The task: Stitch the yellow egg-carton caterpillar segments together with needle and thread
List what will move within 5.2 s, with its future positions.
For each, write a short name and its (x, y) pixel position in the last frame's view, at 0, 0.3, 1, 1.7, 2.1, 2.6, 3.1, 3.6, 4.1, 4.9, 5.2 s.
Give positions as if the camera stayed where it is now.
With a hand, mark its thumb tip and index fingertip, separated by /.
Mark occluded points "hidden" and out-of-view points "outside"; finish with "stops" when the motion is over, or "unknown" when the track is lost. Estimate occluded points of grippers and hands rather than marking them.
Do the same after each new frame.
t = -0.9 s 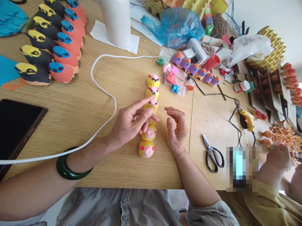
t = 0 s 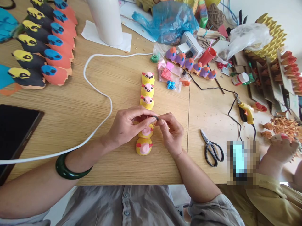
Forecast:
small piece of black clay: (156, 118) (156, 118) hidden hidden hidden hidden hidden (156, 120) (156, 119) (141, 107) (143, 104)
left hand: (154, 119)/(156, 117) (156, 120)/(158, 118) (149, 107)/(149, 106) (144, 105)/(150, 105) (149, 104)/(150, 110) (146, 102)/(144, 115) (154, 116)/(157, 113) (154, 119)/(156, 120) (154, 118)/(156, 119) (145, 109)/(151, 106) (149, 107)/(152, 100)
right hand: (158, 120)/(155, 122) (157, 121)/(154, 124) (165, 113)/(161, 117) (167, 111)/(160, 117) (169, 110)/(162, 116) (164, 113)/(159, 118) (165, 113)/(157, 126) (159, 116)/(156, 126) (159, 115)/(156, 124) (162, 113)/(157, 116) (162, 112)/(158, 115)

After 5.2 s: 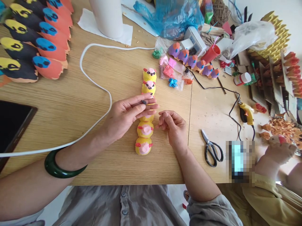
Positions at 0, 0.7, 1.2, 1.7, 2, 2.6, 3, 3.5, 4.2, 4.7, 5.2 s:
small piece of black clay: (144, 102) (147, 116) hidden hidden hidden hidden hidden hidden hidden hidden hidden
left hand: (150, 106)/(154, 98) (155, 110)/(146, 111) (147, 103)/(150, 105) (155, 116)/(162, 114) (156, 121)/(158, 120) (155, 116)/(154, 119) (154, 110)/(152, 120) (149, 106)/(149, 117) (148, 106)/(152, 109) (165, 121)/(166, 117) (163, 118)/(165, 119)
right hand: (164, 111)/(159, 114) (163, 112)/(159, 115) (166, 110)/(161, 116) (163, 112)/(158, 122) (159, 115)/(156, 132) (158, 122)/(154, 115) (165, 114)/(162, 123) (169, 109)/(167, 122) (168, 109)/(166, 122) (168, 110)/(164, 125) (167, 112)/(163, 123)

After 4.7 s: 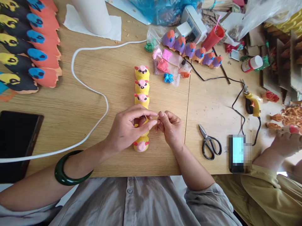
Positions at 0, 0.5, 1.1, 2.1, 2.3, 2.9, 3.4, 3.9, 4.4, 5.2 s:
left hand: (156, 121)/(157, 117) (154, 118)/(157, 119) (149, 114)/(154, 113) (150, 113)/(152, 114) (150, 113)/(152, 115) (151, 114)/(152, 116) (150, 114)/(152, 115) stops
right hand: (159, 111)/(158, 124) (157, 113)/(156, 123) (159, 110)/(157, 118) (159, 111)/(156, 115) (154, 114)/(155, 116) (158, 111)/(154, 116) (157, 113)/(153, 119) (154, 114)/(154, 119) (155, 114)/(154, 119) (156, 113)/(155, 118)

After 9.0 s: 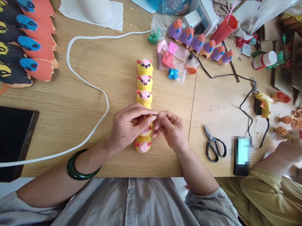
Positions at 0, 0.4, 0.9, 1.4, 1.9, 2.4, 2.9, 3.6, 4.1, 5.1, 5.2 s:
right hand: (159, 113)/(157, 120) (159, 112)/(154, 120) (160, 112)/(155, 113) (160, 112)/(158, 116) (159, 114)/(157, 119) (158, 113)/(159, 122) (158, 114)/(158, 122) (158, 113)/(158, 123) (159, 113)/(157, 116) (159, 113)/(160, 118) (158, 113)/(159, 119)

